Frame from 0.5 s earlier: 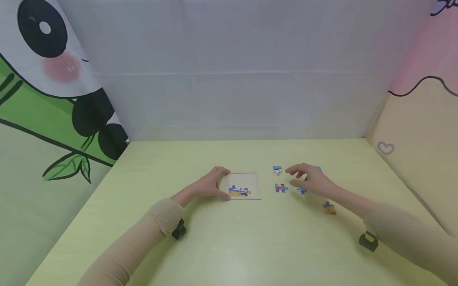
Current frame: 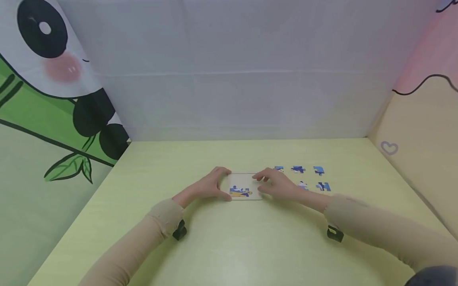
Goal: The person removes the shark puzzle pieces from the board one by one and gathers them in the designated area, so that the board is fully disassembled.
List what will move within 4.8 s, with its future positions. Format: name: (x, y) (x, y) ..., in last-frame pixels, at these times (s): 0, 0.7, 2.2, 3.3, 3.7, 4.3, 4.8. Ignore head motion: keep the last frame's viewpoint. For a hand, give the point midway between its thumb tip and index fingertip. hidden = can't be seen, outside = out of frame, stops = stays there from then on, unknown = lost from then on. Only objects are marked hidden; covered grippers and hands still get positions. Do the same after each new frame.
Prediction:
blue, white and yellow puzzle piece: (245, 192) (244, 192) (264, 199) (306, 208) (310, 208) stops
right hand: (250, 183) (239, 191) (259, 198) (301, 208) stops

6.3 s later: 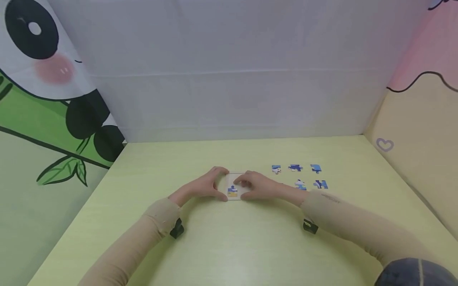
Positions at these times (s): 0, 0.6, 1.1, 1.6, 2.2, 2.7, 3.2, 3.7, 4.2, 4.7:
blue puzzle corner piece with sandy yellow bottom: (233, 191) (233, 191) (232, 192) (232, 191) (241, 191) (253, 198) (268, 209) (279, 209) stops
right hand: (232, 190) (229, 189) (228, 191) (227, 190) (235, 189) (247, 197) (263, 208) (273, 208) stops

